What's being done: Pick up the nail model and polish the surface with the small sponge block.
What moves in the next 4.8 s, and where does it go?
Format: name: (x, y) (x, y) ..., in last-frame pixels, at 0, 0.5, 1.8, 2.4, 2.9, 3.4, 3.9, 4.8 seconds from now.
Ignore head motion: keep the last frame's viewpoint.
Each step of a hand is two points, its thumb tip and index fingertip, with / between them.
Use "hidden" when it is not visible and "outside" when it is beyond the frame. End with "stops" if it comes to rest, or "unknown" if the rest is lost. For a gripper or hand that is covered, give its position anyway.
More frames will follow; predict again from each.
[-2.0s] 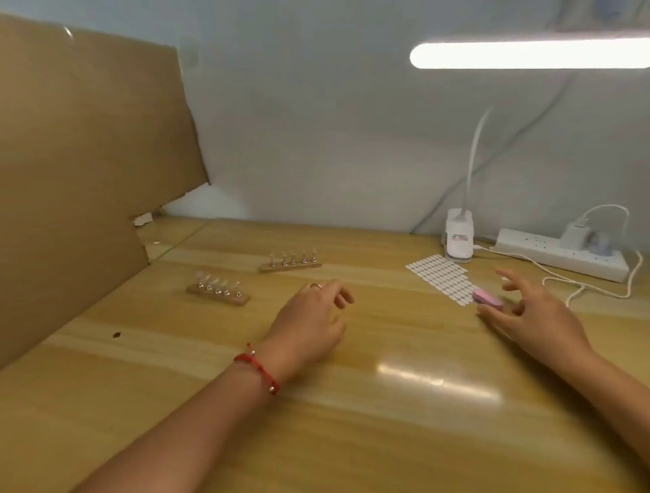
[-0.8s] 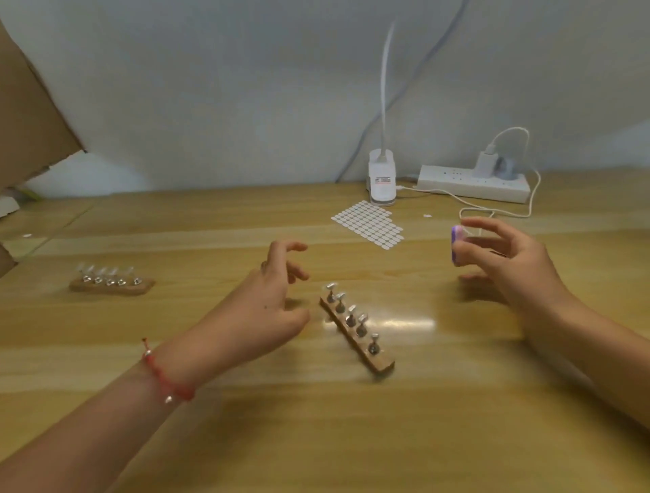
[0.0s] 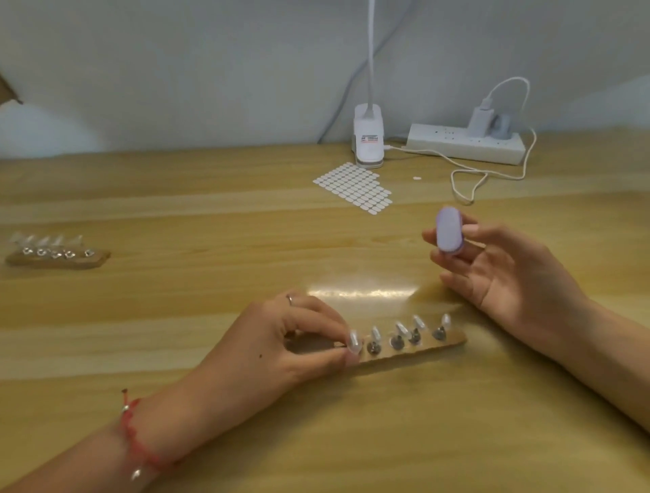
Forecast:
pink and purple sponge buffer block: (449, 230) (442, 235) (380, 298) (414, 257) (379, 308) (381, 287) (414, 245) (376, 293)
small metal nail holder peg: (355, 349) (345, 330) hidden (365, 292) (366, 294) (366, 296) (367, 298) hidden
translucent artificial nail tip: (353, 337) (347, 320) hidden (373, 286) (373, 288) (373, 290) (374, 293) (363, 282)
left hand: (366, 361)/(364, 346) (357, 331)/(358, 326) (383, 302)/(391, 301) (380, 295)/(384, 305) (371, 299)/(385, 304) (365, 295)/(383, 302) (375, 299)/(389, 303) (360, 294)/(381, 301)
right hand: (462, 234)/(435, 214) (433, 247)/(428, 218) (402, 295)/(375, 296) (424, 265)/(412, 250) (393, 302)/(369, 306) (394, 303)/(368, 304) (420, 251)/(414, 222) (394, 289)/(365, 295)

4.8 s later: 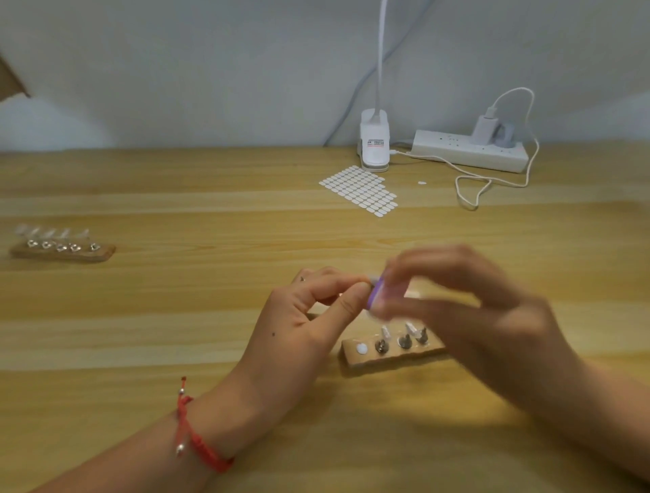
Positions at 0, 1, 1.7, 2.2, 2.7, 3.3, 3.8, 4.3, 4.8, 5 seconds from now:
pink and purple sponge buffer block: (387, 292) (386, 299) (394, 281) (382, 304) (376, 308) (373, 312) (425, 255) (395, 281) (372, 315) (437, 240)
translucent artificial nail tip: (374, 281) hidden (381, 292) hidden hidden hidden (383, 291) (385, 296) (378, 289) (376, 286)
left hand: (372, 292)/(393, 300) (371, 293)/(393, 302) (372, 292)/(391, 302) (386, 300)/(396, 288) (401, 300)/(400, 294) (378, 294)/(394, 302) (387, 304)/(389, 297) (389, 308)/(393, 300) (383, 301)/(391, 288) (384, 296)/(384, 284)
right hand: (406, 288)/(377, 294) (418, 285)/(381, 296) (409, 282)/(384, 291) (407, 291)/(378, 302) (401, 292)/(374, 301) (402, 292)/(377, 302) (432, 265)/(421, 248) (407, 289)/(384, 293) (399, 297)/(369, 307) (439, 249)/(431, 228)

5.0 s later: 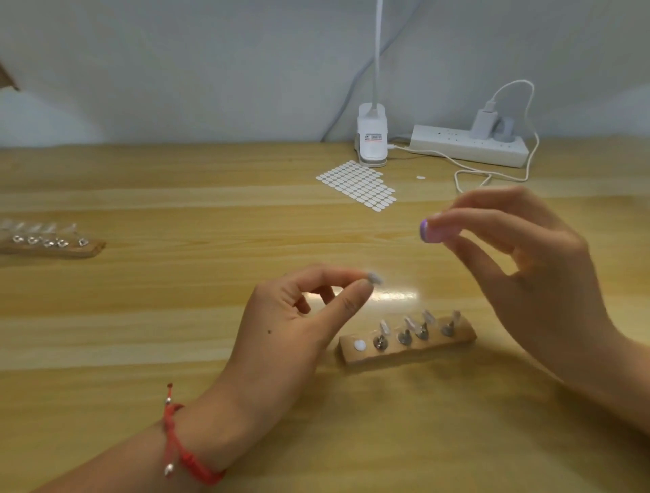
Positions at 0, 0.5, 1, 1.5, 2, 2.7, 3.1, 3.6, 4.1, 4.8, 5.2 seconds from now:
pink and purple sponge buffer block: (438, 231) (399, 272) (400, 278) (408, 263) (401, 277) (386, 299) (390, 299) (384, 308) (414, 253) (398, 269) (398, 269)
small metal nail holder peg: (369, 281) (372, 284) (376, 289) (380, 293) (370, 283) hidden hidden hidden (370, 283) (373, 284) hidden
translucent artificial nail tip: (374, 278) (374, 277) (380, 284) (386, 292) (374, 280) hidden hidden hidden (377, 282) (376, 281) (380, 290)
left hand: (383, 289)/(382, 276) (380, 290)/(379, 286) (394, 299)/(378, 294) (387, 302)/(380, 301) (375, 288)/(382, 279) (383, 292)/(382, 295) (380, 297)/(385, 298) (391, 299)/(388, 301) (383, 288)/(380, 300) (373, 287)/(388, 294) (384, 296)/(390, 299)
right hand: (440, 241)/(431, 218) (421, 278)/(381, 287) (422, 277)/(388, 273) (430, 264)/(403, 259) (419, 283)/(391, 275) (414, 288)/(373, 291) (415, 287)/(374, 300) (415, 289)/(374, 306) (426, 272)/(395, 263) (412, 290)/(380, 285) (416, 291)/(383, 288)

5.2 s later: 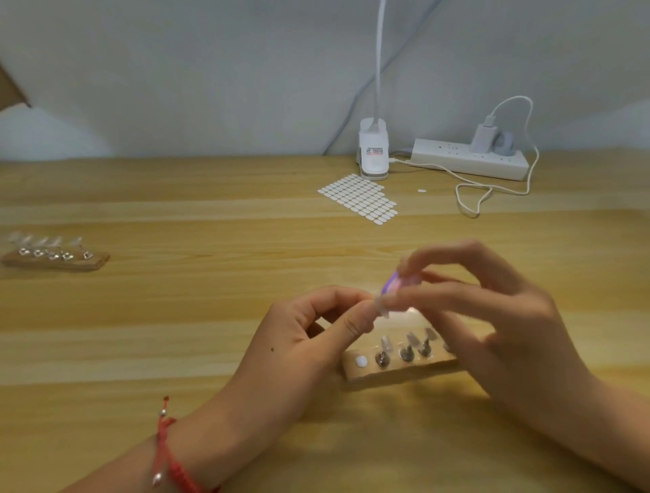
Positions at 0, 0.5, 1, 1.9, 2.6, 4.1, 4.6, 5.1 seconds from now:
pink and purple sponge buffer block: (399, 285) (392, 305) (385, 320) (385, 316) (441, 248) hidden hidden hidden
small metal nail holder peg: hidden hidden hidden hidden (373, 299) (357, 282) (359, 296) (363, 298)
translucent artificial nail tip: (382, 306) hidden hidden hidden (375, 267) (367, 264) (367, 291) (370, 294)
left hand: (386, 313)/(392, 315) (385, 316)/(396, 315) (387, 318)/(384, 330) (386, 317)/(378, 327) (381, 306)/(382, 300) (356, 290)/(365, 283) (365, 295)/(372, 288) (366, 298)/(375, 292)
right hand: (418, 307)/(384, 304) (415, 309)/(383, 304) (420, 312)/(376, 317) (410, 316)/(374, 320) (446, 261)/(439, 225) (398, 287)/(371, 255) (386, 305)/(374, 282) (386, 304)/(374, 281)

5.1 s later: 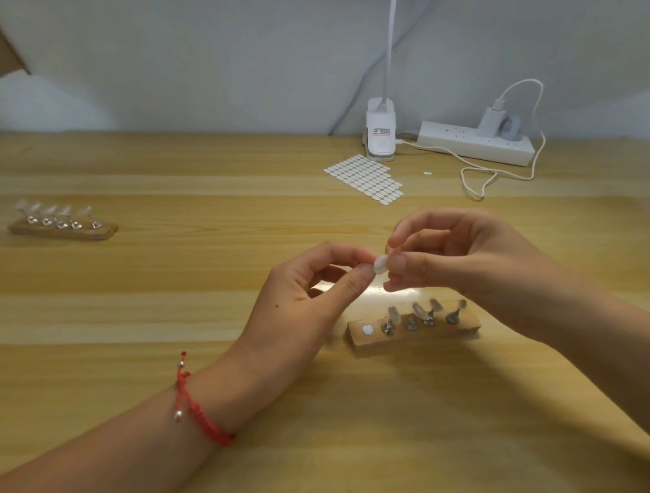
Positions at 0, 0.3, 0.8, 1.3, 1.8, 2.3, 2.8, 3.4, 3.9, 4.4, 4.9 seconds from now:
pink and purple sponge buffer block: hidden hidden hidden hidden hidden (494, 248) (494, 248) (438, 222) (381, 258) (384, 255) (383, 252)
small metal nail holder peg: (374, 267) (377, 272) (384, 280) hidden hidden hidden hidden (353, 244) (357, 249) (360, 254) (362, 256)
translucent artificial nail tip: (381, 263) (384, 270) (390, 278) (393, 282) (394, 279) hidden hidden (358, 240) (368, 248) stops
left hand: (377, 267)/(386, 262) (389, 270)/(390, 267) (395, 284)/(399, 278) (407, 286)/(404, 280) (399, 283)/(404, 278) (416, 291)/(427, 289) (413, 283)/(423, 286) (363, 248)/(363, 230) (390, 263)/(377, 247) (371, 261)/(376, 250) (373, 261)/(378, 254)
right hand: (398, 271)/(386, 250) (397, 276)/(378, 259) (410, 289)/(389, 273) (390, 288)/(357, 243) (387, 286)/(357, 245) (384, 229)/(340, 308) (379, 235)/(387, 321) (440, 247)/(429, 194) (397, 263)/(375, 253) (403, 265)/(374, 262) (404, 265)/(380, 250)

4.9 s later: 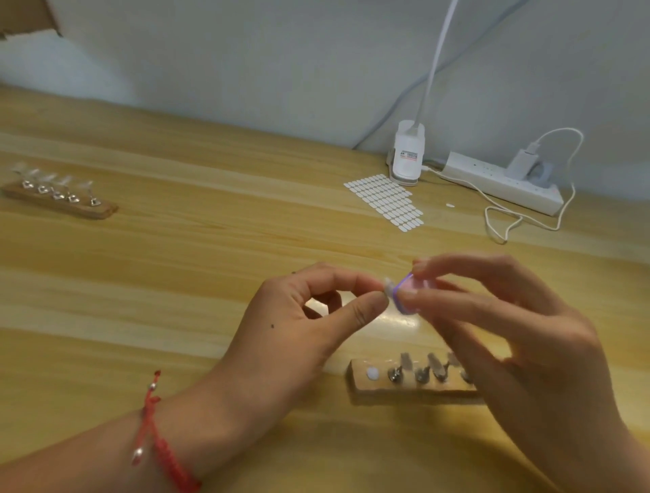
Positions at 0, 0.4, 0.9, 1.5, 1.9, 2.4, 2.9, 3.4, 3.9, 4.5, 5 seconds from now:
pink and purple sponge buffer block: (410, 293) (411, 294) (402, 301) (412, 291) (400, 303) (412, 297) (410, 300) (406, 304) (394, 312) (415, 296) (395, 316)
left hand: (399, 303)/(402, 293) (401, 306)/(403, 289) (400, 307)/(403, 289) (403, 312)/(405, 298) (409, 314)/(409, 297) (404, 313)/(405, 295) (413, 313)/(400, 288) (401, 307)/(400, 289) (408, 315)/(407, 296) (406, 314)/(406, 294) (398, 307)/(401, 288)
right hand: (428, 310)/(406, 289) (426, 312)/(402, 293) (422, 311)/(400, 288) (426, 306)/(405, 284) (419, 313)/(395, 294) (423, 314)/(400, 295) (421, 317)/(397, 299) (420, 314)/(399, 293) (419, 313)/(387, 304) (421, 315)/(394, 300) (418, 317)/(389, 307)

